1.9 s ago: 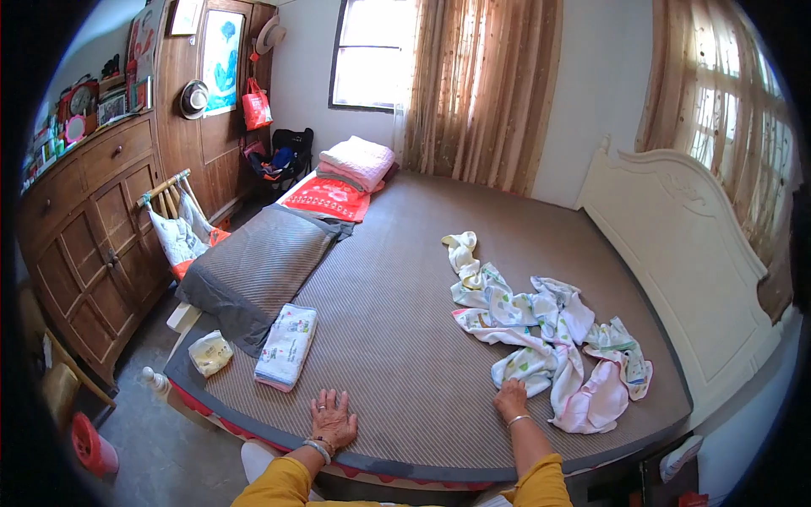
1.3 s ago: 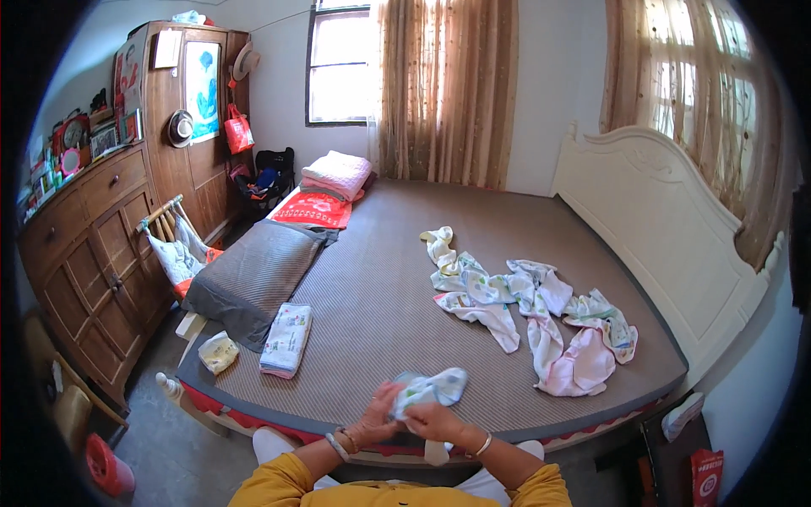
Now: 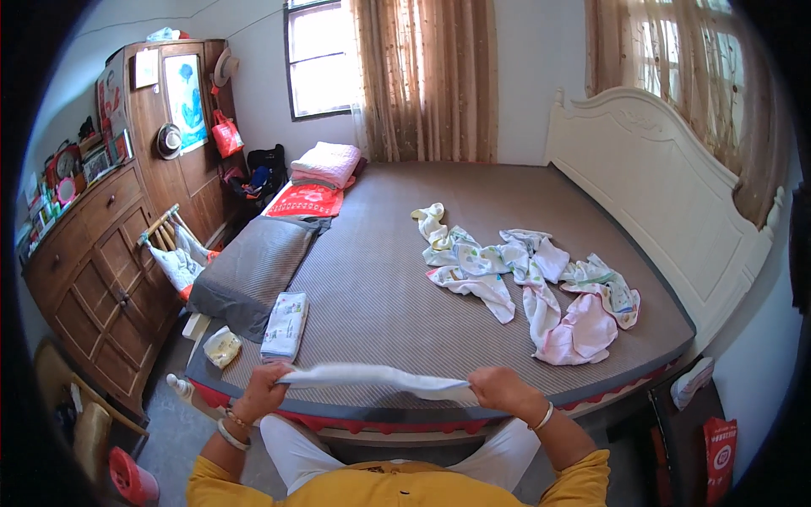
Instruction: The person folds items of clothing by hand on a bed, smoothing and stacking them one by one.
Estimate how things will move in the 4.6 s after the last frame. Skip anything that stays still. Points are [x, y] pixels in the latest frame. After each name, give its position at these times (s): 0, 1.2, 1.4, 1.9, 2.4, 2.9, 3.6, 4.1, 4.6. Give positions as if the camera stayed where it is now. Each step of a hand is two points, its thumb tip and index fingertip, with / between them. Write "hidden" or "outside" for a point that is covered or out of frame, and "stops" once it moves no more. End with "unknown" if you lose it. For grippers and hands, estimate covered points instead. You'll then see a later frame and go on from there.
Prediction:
white patterned towel with blue trim: [378, 378] [342, 389] [357, 400] [384, 389] [382, 371] stops
left hand: [281, 372]/[287, 366] [264, 357]/[270, 358] [279, 361]/[285, 365] [320, 340]/[323, 344] [332, 346]/[321, 334] [346, 387]/[340, 370] unknown
right hand: [471, 380]/[472, 376] [480, 369]/[480, 364] [483, 372]/[483, 372] [470, 339]/[473, 341] [451, 336]/[452, 319] [444, 375]/[445, 360] [414, 360]/[412, 348] [455, 396]/[459, 379] [486, 399]/[492, 389]

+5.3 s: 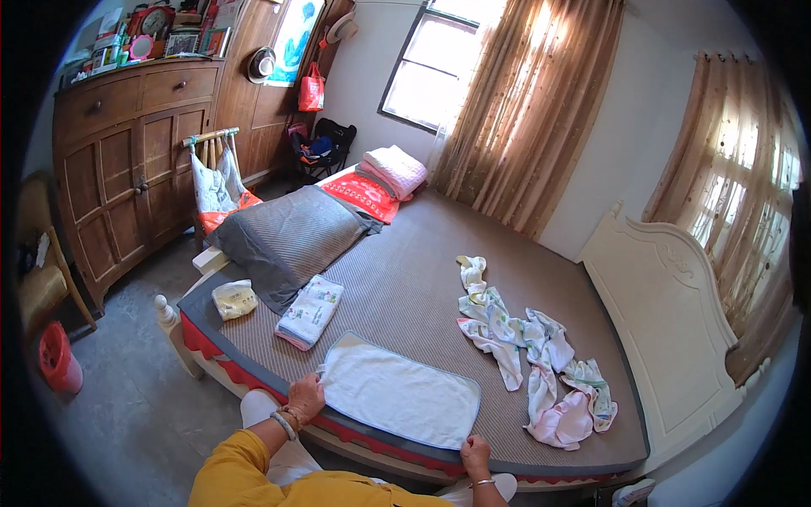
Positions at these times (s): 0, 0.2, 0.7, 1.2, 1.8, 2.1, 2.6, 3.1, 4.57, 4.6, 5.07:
left hand: [322, 388]/[316, 380] [322, 387]/[314, 372] [313, 388]/[311, 372] [338, 388]/[339, 375] [349, 365]/[344, 349] [385, 382]/[385, 366] [369, 372]/[365, 355] [313, 374]/[311, 357] [315, 397]/[313, 392] stops
right hand: [466, 443]/[468, 443] [463, 440]/[464, 438] [469, 446]/[467, 438] [468, 431]/[470, 422] [479, 403]/[479, 401] [401, 399]/[401, 383] [441, 391]/[445, 382] [494, 416]/[504, 411] [457, 444]/[460, 445] stops

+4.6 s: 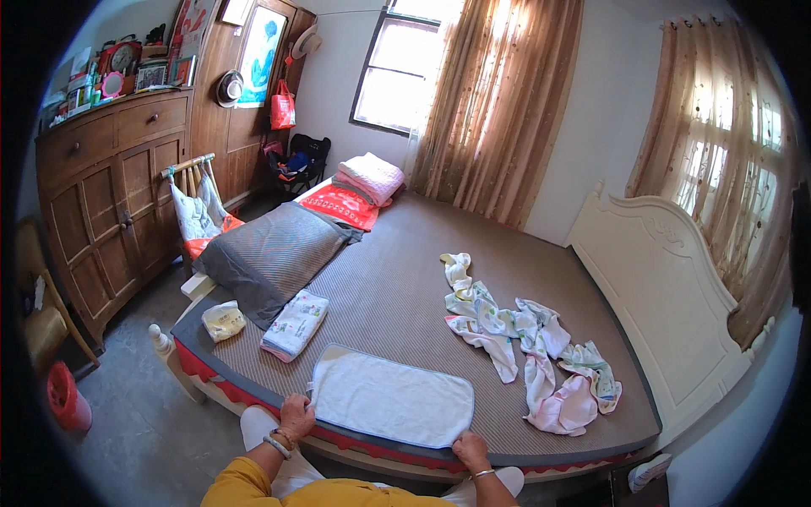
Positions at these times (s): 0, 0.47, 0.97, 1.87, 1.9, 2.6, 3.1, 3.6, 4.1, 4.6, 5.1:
white patterned towel with blue trim: [392, 397] [393, 396] [390, 396] [390, 395] [390, 395] [390, 392] [385, 381] [383, 380] [381, 391] [394, 430] [381, 428]
left hand: [311, 408]/[308, 404] [311, 408]/[308, 405] [313, 410]/[310, 405] [312, 410]/[310, 406] [312, 410]/[310, 406] [317, 399]/[313, 400] [378, 399]/[374, 386] [379, 402]/[380, 381] [385, 411]/[393, 391] [370, 411]/[373, 397] [334, 424]/[341, 421]
right hand: [458, 442]/[462, 442] [459, 439]/[462, 438] [454, 434]/[461, 433] [448, 429]/[457, 433] [448, 428]/[457, 433] [471, 416]/[471, 417] [384, 401]/[387, 391] [384, 401]/[389, 391] [390, 410]/[396, 400] [418, 409]/[420, 401] [432, 461]/[433, 454]

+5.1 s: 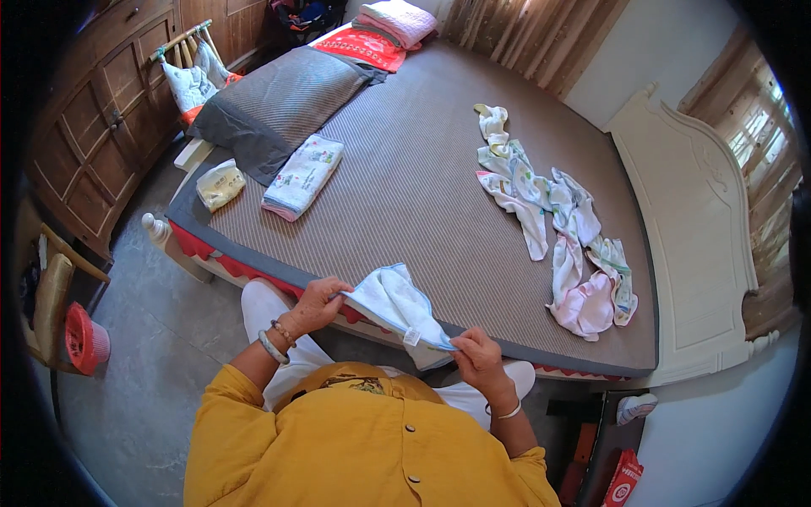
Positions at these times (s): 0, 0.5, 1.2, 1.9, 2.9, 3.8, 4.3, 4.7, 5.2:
white patterned towel with blue trim: [398, 308] [408, 322] [412, 325] [439, 283] [423, 280] [346, 276] [356, 266] [400, 281] [441, 207]
left hand: [343, 295]/[351, 291] [413, 289]/[421, 289] [414, 305]/[420, 301] [406, 234]/[410, 228] [372, 249]/[382, 243] [295, 232]/[300, 230] [307, 244]/[309, 240] [348, 241]/[358, 229] [384, 214]/[389, 211]
right hand: [451, 349]/[453, 342] [431, 360]/[431, 352] [442, 350]/[444, 342] [507, 297]/[509, 295] [504, 265]/[502, 258] [423, 276]/[416, 265] [437, 272]/[431, 264] [480, 258]/[474, 255] [504, 251]/[503, 245]

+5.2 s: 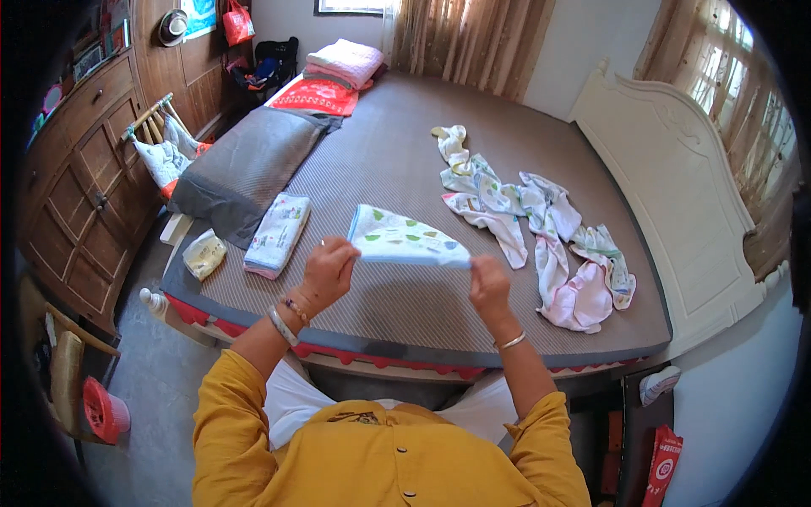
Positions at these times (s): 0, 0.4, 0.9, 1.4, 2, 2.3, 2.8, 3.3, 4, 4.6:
white patterned towel with blue trim: [403, 241] [397, 293] [396, 305] [397, 307] [397, 307] [397, 307] [397, 304] [392, 311] [398, 305] [401, 301]
left hand: [349, 258]/[354, 255] [342, 321]/[345, 320] [350, 329]/[352, 326] [370, 290]/[364, 271] [359, 292]/[352, 273] [345, 331]/[346, 309] [341, 330]/[346, 322] [335, 329]/[338, 323] [356, 280]/[352, 280] [369, 287]/[365, 275]
right hand: [475, 268]/[473, 263] [445, 341]/[442, 338] [444, 331]/[442, 323] [436, 288]/[437, 280] [442, 290]/[448, 275] [438, 348]/[439, 326] [432, 359]/[432, 344] [442, 355]/[442, 348] [443, 297]/[449, 301] [429, 298]/[437, 281]

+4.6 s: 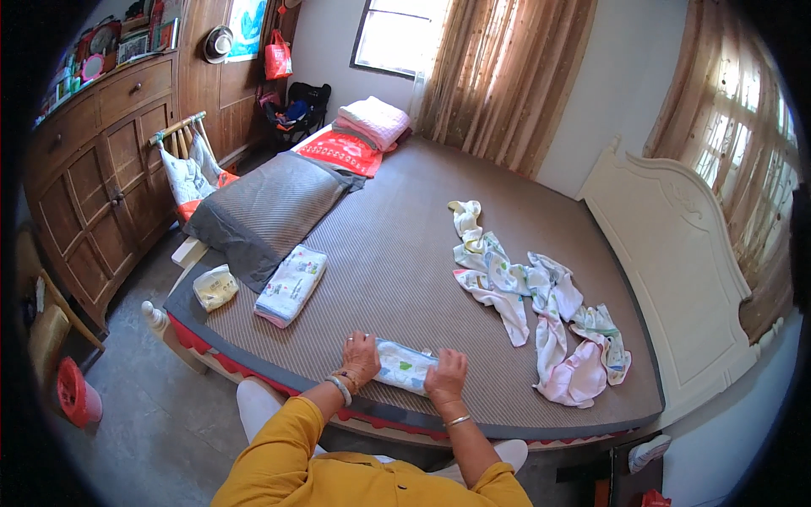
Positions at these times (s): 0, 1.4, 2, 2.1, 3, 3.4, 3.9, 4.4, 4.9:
left hand: [374, 350]/[372, 338] [373, 418]/[379, 404] [370, 431]/[375, 421] [370, 431]/[375, 421] [372, 429]/[377, 421] [373, 431]/[379, 423] [374, 431]/[383, 415] [363, 389]/[382, 375] [355, 375]/[380, 371]
right hand: [431, 367]/[441, 352] [384, 423]/[381, 419] [381, 438]/[378, 436] [381, 438]/[379, 438] [381, 437]/[379, 436] [382, 437]/[382, 438] [440, 393]/[439, 396] [476, 398]/[484, 384] unknown

